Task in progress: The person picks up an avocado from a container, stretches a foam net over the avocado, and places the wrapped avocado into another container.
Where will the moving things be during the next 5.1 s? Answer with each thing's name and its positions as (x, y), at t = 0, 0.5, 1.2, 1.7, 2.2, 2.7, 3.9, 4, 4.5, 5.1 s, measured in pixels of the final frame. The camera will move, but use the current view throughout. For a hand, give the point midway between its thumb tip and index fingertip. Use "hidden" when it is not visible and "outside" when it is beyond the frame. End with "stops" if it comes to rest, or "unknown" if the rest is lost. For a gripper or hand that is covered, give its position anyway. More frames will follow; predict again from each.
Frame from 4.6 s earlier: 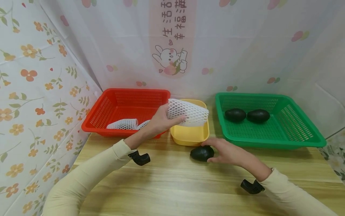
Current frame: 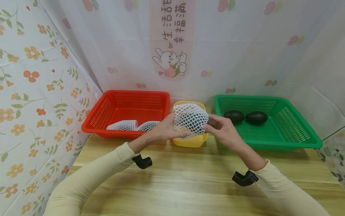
dark avocado: (194, 122) (190, 122) (187, 122) (188, 122) (188, 120) (194, 114) (196, 118) (195, 118) (187, 121) (159, 110)
white foam net sleeve: (190, 120) (190, 121) (187, 121) (188, 121) (188, 119) (194, 114) (197, 118) (196, 118) (189, 121) (160, 110)
left hand: (192, 124) (195, 126) (191, 125) (193, 126) (191, 125) (183, 112) (196, 122) (195, 122) (191, 125) (165, 112)
right hand: (204, 122) (203, 123) (209, 114) (194, 122) (197, 122) (204, 116) (202, 119) (201, 120) (193, 123) (206, 127)

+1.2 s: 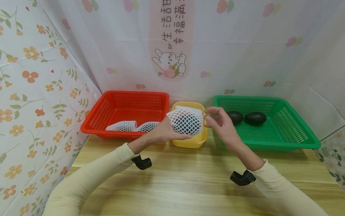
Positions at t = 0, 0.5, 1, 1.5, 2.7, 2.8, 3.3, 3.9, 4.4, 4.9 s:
dark avocado: (187, 122) (187, 122) (187, 121) (193, 115) (196, 119) (194, 119) (186, 122) (158, 111) (150, 109) (151, 113)
white foam net sleeve: (186, 122) (187, 122) (188, 120) (194, 115) (196, 118) (195, 119) (188, 122) (160, 111) (150, 110) (150, 114)
left hand: (191, 126) (192, 127) (191, 125) (182, 113) (196, 123) (195, 123) (190, 126) (165, 113) (155, 111) (155, 114)
right hand: (208, 115) (194, 123) (196, 123) (204, 117) (202, 120) (200, 120) (192, 124) (205, 128) (215, 129) (219, 131)

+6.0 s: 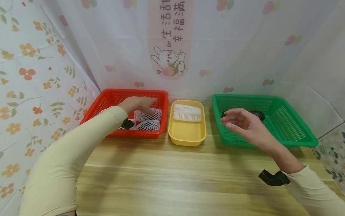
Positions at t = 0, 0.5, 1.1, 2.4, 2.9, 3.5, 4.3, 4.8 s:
left hand: (157, 110) (172, 116) (185, 142) (186, 141) stops
right hand: (229, 120) (238, 116) (242, 116) (255, 106) (257, 105) (262, 110) (259, 115) (258, 116)

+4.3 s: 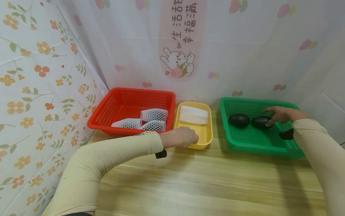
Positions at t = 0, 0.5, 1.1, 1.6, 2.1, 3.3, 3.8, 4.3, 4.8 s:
dark avocado: (263, 122) (262, 122) (265, 119) (268, 112) (262, 104) (231, 118) (218, 130) (210, 142) (205, 152)
right hand: (268, 120) (267, 121) (269, 120) (272, 112) (264, 104) (232, 120) (220, 132) (212, 143) (207, 155)

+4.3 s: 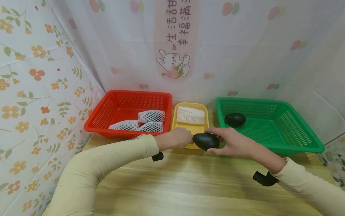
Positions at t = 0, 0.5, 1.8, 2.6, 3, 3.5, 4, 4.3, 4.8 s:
dark avocado: (206, 141) (202, 152) (195, 163) stops
white foam net sleeve: (191, 113) (191, 113) (191, 113) (191, 113) (191, 113) (203, 113) stops
left hand: (191, 145) (190, 145) (189, 145) (199, 118) (199, 111) (200, 107) (198, 108) stops
right hand: (208, 143) (204, 154) (198, 167) stops

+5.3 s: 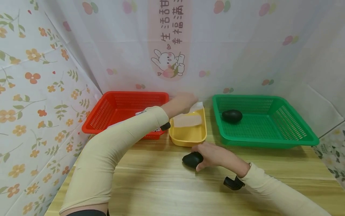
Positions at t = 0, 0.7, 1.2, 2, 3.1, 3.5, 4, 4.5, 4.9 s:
white foam net sleeve: (193, 107) (185, 105) (176, 116) (166, 129) (168, 128) (172, 123) (175, 120) (179, 119) (180, 116)
left hand: (191, 106) (183, 107) (172, 121) (165, 134) (168, 133) (174, 129) (178, 126) (186, 122) (184, 116)
right hand: (196, 163) (196, 163) (196, 163) (196, 163) (194, 146) (191, 130) (195, 126) (191, 122) (197, 117)

